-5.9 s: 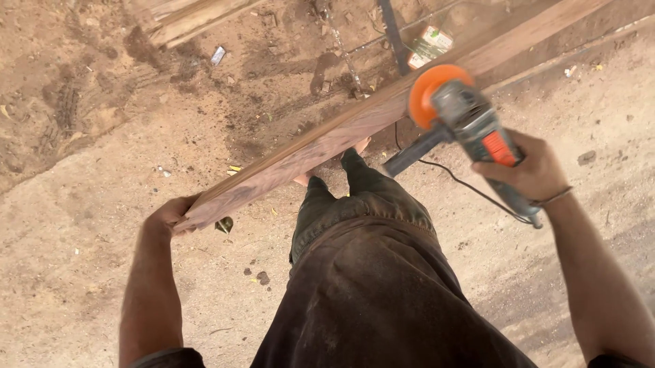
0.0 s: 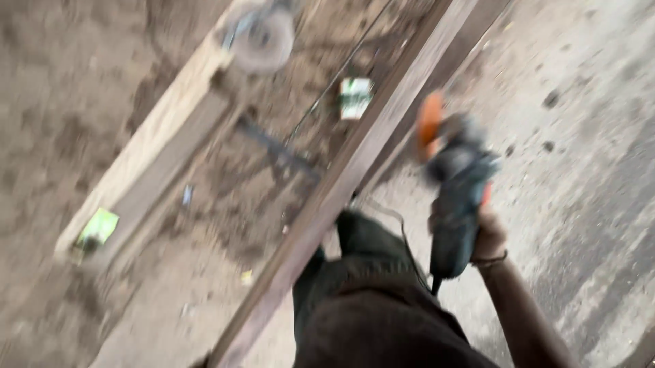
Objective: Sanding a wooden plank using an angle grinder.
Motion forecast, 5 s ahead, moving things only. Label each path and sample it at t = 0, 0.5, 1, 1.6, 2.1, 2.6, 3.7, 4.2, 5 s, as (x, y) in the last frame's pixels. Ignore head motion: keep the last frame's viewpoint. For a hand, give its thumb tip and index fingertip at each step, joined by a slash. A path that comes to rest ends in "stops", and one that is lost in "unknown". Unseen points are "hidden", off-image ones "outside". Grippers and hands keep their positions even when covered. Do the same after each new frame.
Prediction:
angle grinder with orange pad: (457, 189) (475, 314) outside (458, 349) (652, 305) outside outside outside outside
reddish-brown wooden plank: hidden (328, 133) (337, 113) (362, 73) (362, 73) (362, 73) (371, 67) (410, 54) (415, 55)
right hand: (481, 214)/(443, 195) (484, 321)/(459, 270) outside/(453, 321) (463, 347)/(445, 302) (614, 322)/(593, 278) outside outside outside outside

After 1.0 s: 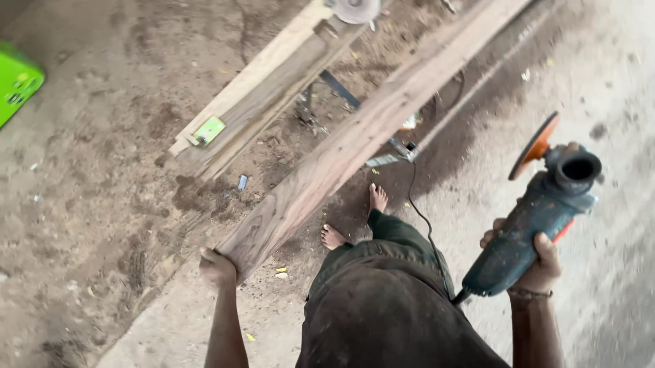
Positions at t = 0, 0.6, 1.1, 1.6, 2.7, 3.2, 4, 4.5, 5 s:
angle grinder with orange pad: (534, 217) (528, 209) outside outside outside outside outside outside outside
reddish-brown wooden plank: (394, 102) (422, 63) (422, 63) (422, 63) (429, 62) (464, 52) (468, 54) (462, 56) (456, 58)
left hand: (202, 247)/(219, 257) (369, 231)/(360, 235) (551, 200)/(538, 199) (606, 127)/(600, 113) outside outside stops
right hand: (540, 237)/(518, 208) (529, 228)/(508, 202) outside outside outside outside outside outside outside

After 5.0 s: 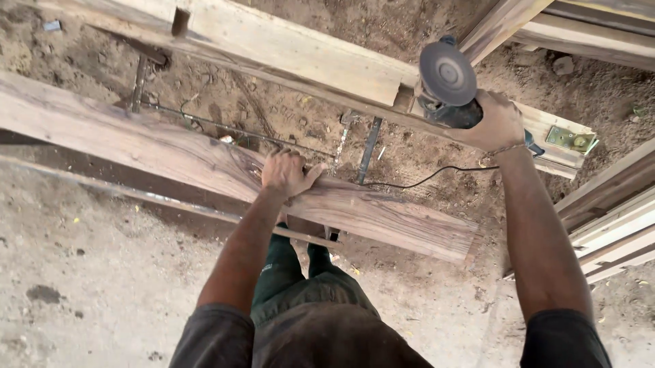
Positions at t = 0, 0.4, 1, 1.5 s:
reddish-brown wooden plank: (184, 155) (186, 155) (190, 156) (202, 149)
left hand: (325, 166)/(301, 172) (324, 166)/(300, 170) (323, 164)/(298, 173) (267, 136)/(265, 127)
right hand: (441, 134)/(466, 106) (445, 138)/(477, 90) (447, 146)/(489, 111) (315, 205)/(334, 170)

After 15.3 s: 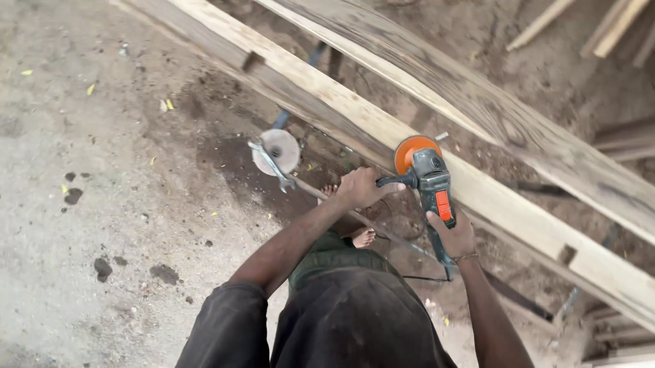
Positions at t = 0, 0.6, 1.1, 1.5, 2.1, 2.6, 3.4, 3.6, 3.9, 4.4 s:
angle grinder with orange pad: (434, 192) (340, 111) (362, 131) (424, 168) (462, 208) (304, 92) (288, 96) (307, 117) (285, 101) (345, 150)
left hand: (403, 190)/(375, 189) (309, 108)/(301, 114) (332, 127)/(325, 130) (397, 158)/(385, 157) (441, 188)/(428, 182) (275, 88)/(268, 90) (257, 96)/(253, 100) (275, 114)/(269, 116) (254, 100)/(251, 104) (314, 142)/(307, 142)
right hand: (429, 214)/(439, 209) (343, 135)/(355, 127) (368, 158)/(377, 139) (425, 198)/(435, 180) (457, 231)/(460, 222) (312, 118)/(323, 105) (298, 122)/(310, 112) (314, 144)/(326, 139) (296, 129)/(310, 126) (349, 179)/(362, 169)

